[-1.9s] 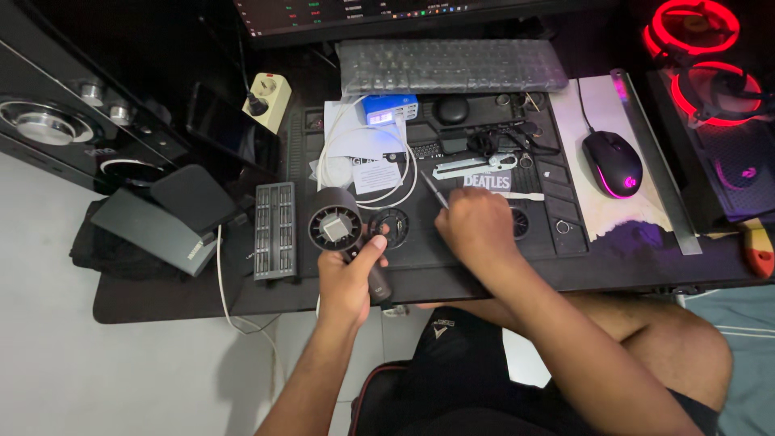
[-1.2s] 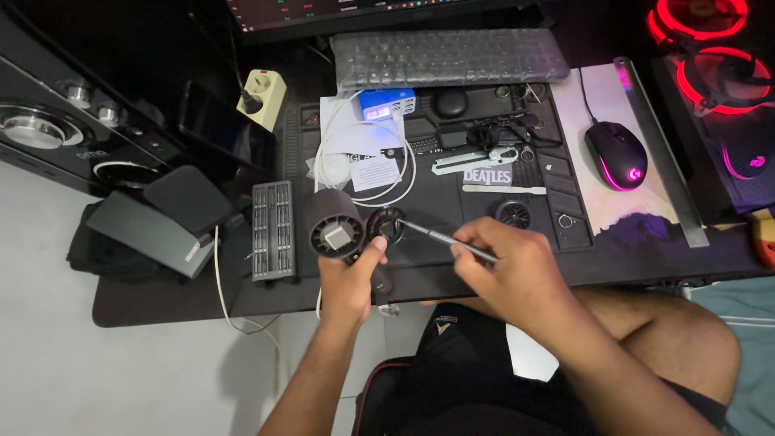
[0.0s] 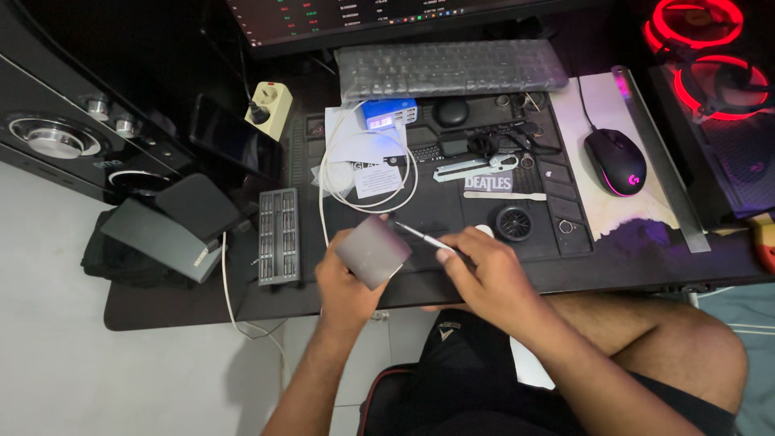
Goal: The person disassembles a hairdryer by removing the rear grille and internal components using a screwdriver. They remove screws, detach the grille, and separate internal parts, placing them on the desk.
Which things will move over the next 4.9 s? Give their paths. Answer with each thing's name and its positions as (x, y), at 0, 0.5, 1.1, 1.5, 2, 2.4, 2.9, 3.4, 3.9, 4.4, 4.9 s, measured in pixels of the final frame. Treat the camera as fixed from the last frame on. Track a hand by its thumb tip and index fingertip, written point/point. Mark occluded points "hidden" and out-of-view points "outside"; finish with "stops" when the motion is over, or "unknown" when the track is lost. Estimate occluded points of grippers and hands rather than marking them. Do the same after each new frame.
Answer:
grey handheld hairdryer body: (369, 254) (392, 278) (401, 288) (393, 286) (393, 283) (392, 280) (423, 265) (378, 244) (367, 233) (371, 232) (373, 235)
silver precision screwdriver: (434, 242) (442, 248) (445, 249) (440, 248) (439, 247) (441, 236) (466, 210) (454, 207) (435, 220) (439, 220) (426, 200)
black ring-shaped grille: (387, 220) (394, 227) (400, 233) (396, 232) (397, 230) (397, 228) (421, 225) (407, 224) (400, 224) (403, 226) (407, 223)
left hand: (394, 256)/(375, 232) (393, 259)/(381, 234) (399, 261)/(388, 254) (401, 263)/(383, 254) (400, 259)/(384, 251) (401, 257)/(383, 248) (394, 258)/(403, 238) (407, 253)/(390, 215) (396, 249)/(376, 220) (400, 250)/(380, 222) (404, 252)/(385, 224)
right hand: (442, 256)/(441, 242) (446, 253)/(442, 247) (440, 258)/(440, 249) (437, 258)/(438, 249) (433, 256)/(444, 249) (437, 248)/(443, 239) (439, 226)/(433, 215) (433, 221)/(432, 209) (444, 236)/(437, 212) (446, 234)/(445, 215) (423, 213)/(420, 203)

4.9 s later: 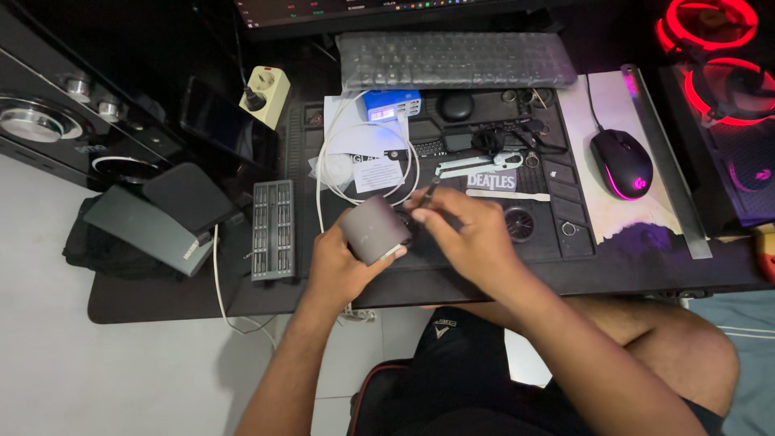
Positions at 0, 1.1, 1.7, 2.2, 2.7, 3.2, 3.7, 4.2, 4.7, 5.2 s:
grey handheld hairdryer body: (371, 233) (329, 218) (308, 223) (353, 222) (293, 208) (314, 204) (354, 196) (351, 197) (348, 207) (348, 207)
silver precision screwdriver: (427, 199) (437, 191) (410, 232) (431, 209) (438, 216) (423, 227) (476, 212) (521, 218) (601, 212) (601, 219)
black ring-shaped grille: (407, 222) (383, 217) (362, 203) (400, 220) (403, 228) (396, 242) (442, 224) (484, 226) (557, 217) (557, 228)
flat metal pry tool: (509, 195) (509, 195) (509, 195) (509, 195) (509, 195) (509, 195) (509, 195) (509, 195) (509, 195) (536, 189)
left hand: (402, 251)/(383, 221) (377, 231)/(371, 209) (339, 214)/(332, 210) (398, 241)/(377, 202) (356, 219)/(342, 193) (368, 232)/(351, 197) (367, 227)/(339, 199) (365, 224)/(338, 204) (483, 202)/(491, 187) (510, 190)/(511, 192)
right hand: (424, 213)/(421, 201) (442, 211)/(432, 203) (423, 246)/(412, 238) (424, 228)/(420, 231) (421, 236)/(421, 234) (409, 249)/(412, 247) (457, 232)/(459, 231) (502, 232)/(501, 229) (581, 230)/(579, 227) (581, 241)/(578, 236)

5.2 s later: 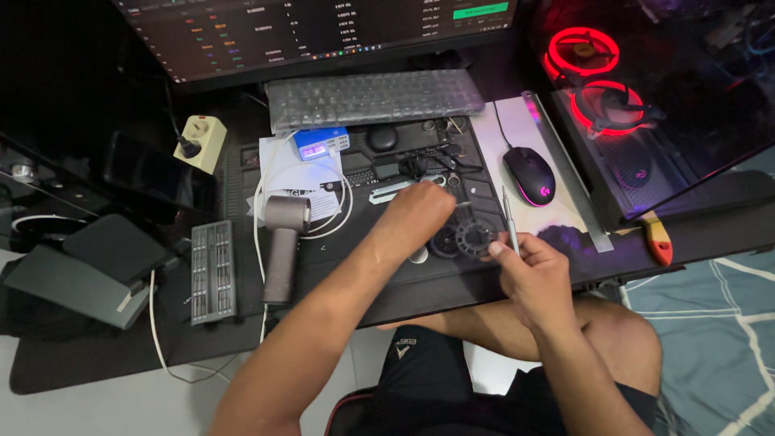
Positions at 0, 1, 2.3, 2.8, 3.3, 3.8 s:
silver precision screwdriver: (511, 225) (410, 241) (381, 294) (375, 297) (377, 296) (378, 280)
black ring-shaped grille: (476, 237) (384, 263) (304, 296) (306, 304) (317, 306) (333, 295)
flat metal pry tool: (458, 205) (371, 258) hidden hidden hidden hidden
left hand: (435, 207)/(437, 209) (370, 266)/(377, 247) (295, 293)/(323, 280) (311, 310)/(327, 288) (308, 301)/(334, 290) (315, 293)/(336, 275)
right hand: (497, 247)/(496, 243) (401, 266)/(397, 261) (384, 304)/(375, 286) (377, 306)/(370, 287) (380, 304)/(375, 285) (391, 291)/(387, 277)

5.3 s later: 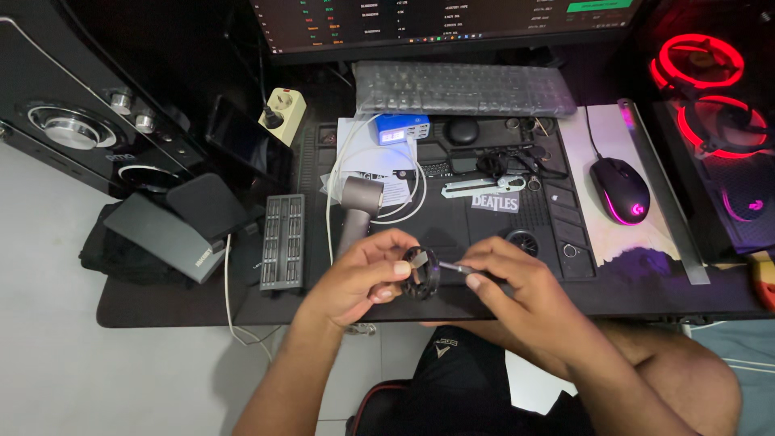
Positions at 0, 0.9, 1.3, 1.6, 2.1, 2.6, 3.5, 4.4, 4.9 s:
silver precision screwdriver: (463, 269) (466, 261) (468, 265) (468, 262) (468, 263) (467, 264) (475, 269) (458, 266) (440, 233)
black ring-shaped grille: (420, 272) (426, 267) (428, 268) (429, 267) (433, 269) (435, 270) (434, 275) (435, 274) (421, 243)
flat metal pry tool: (415, 262) (420, 255) (421, 256) (421, 255) (424, 259) (428, 259) (426, 263) (429, 262) (415, 232)
left hand: (406, 267)/(413, 255) (410, 261)/(416, 250) (410, 264)/(422, 251) (410, 265)/(420, 252) (414, 267)/(422, 255) (417, 268)/(427, 257) (417, 271)/(426, 262) (417, 272)/(426, 263) (405, 241)/(411, 232)
right hand: (469, 284)/(461, 273) (470, 275)/(464, 262) (468, 278)/(464, 265) (473, 273)/(461, 259) (473, 274)/(463, 262) (476, 272)/(463, 262) (462, 278)/(458, 262) (463, 276)/(454, 268) (446, 245)/(441, 237)

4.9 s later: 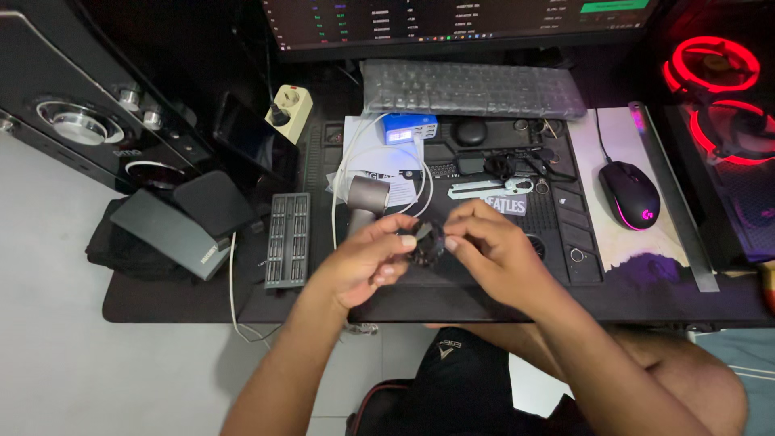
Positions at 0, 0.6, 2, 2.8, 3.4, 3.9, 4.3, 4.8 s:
silver precision screwdriver: (446, 234) (449, 226) (475, 227) (473, 211) (501, 404) (529, 371) (532, 375) (536, 333)
black ring-shaped grille: (426, 243) (421, 229) (427, 230) (423, 206) (455, 237) stops
flat metal pry tool: (420, 233) (408, 242) hidden (380, 197) (454, 220) (436, 223) (434, 222) (435, 238)
left hand: (410, 241)/(416, 232) (409, 230)/(426, 228) (415, 235)/(430, 248) (413, 215)/(410, 204) (475, 250)/(450, 218) (433, 245)/(424, 213) (437, 243)/(428, 231) (472, 251)/(460, 212)
right hand: (451, 246)/(446, 238) (440, 233)/(450, 225) (448, 239)/(442, 211) (450, 218)/(445, 197) (485, 405)/(472, 401) (517, 365)/(497, 358) (519, 369)/(499, 360) (543, 354)/(519, 328)

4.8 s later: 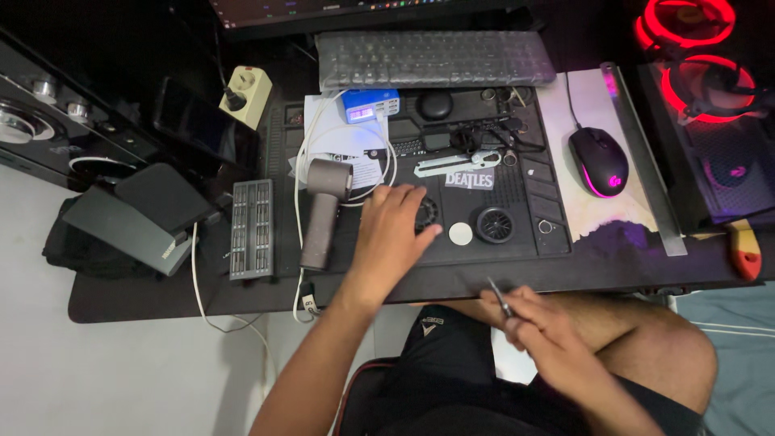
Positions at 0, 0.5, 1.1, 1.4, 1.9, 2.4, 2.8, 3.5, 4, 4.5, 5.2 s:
silver precision screwdriver: (504, 305) (475, 249) (437, 237) (435, 235) (437, 230) (430, 229) (430, 230) (434, 226) (433, 218) (465, 212) (470, 234)
black ring-shaped grille: (423, 214) (405, 214) (387, 220) (387, 221) (387, 214) (385, 216) (390, 217) (396, 212) (391, 203) (395, 216) (423, 217)
flat metal pry tool: (396, 215) (395, 233) stops
left hand: (436, 227)/(421, 188) (392, 217)/(409, 199) (359, 214)/(390, 205) (370, 223)/(390, 207) (389, 233)/(387, 203) (394, 238)/(391, 205) (400, 240)/(396, 206) (405, 234)/(403, 202) (399, 222)/(397, 193) (418, 225)/(405, 194) (437, 232)/(423, 201)
right hand: (510, 325)/(488, 301) (490, 273)/(485, 250) (450, 255)/(449, 234) (448, 254)/(447, 230) (443, 244)/(440, 230) (442, 246)/(436, 234) (441, 247)/(436, 236) (440, 236)/(433, 226) (441, 231)/(436, 222) (473, 229)/(467, 221) (480, 250)/(474, 239)

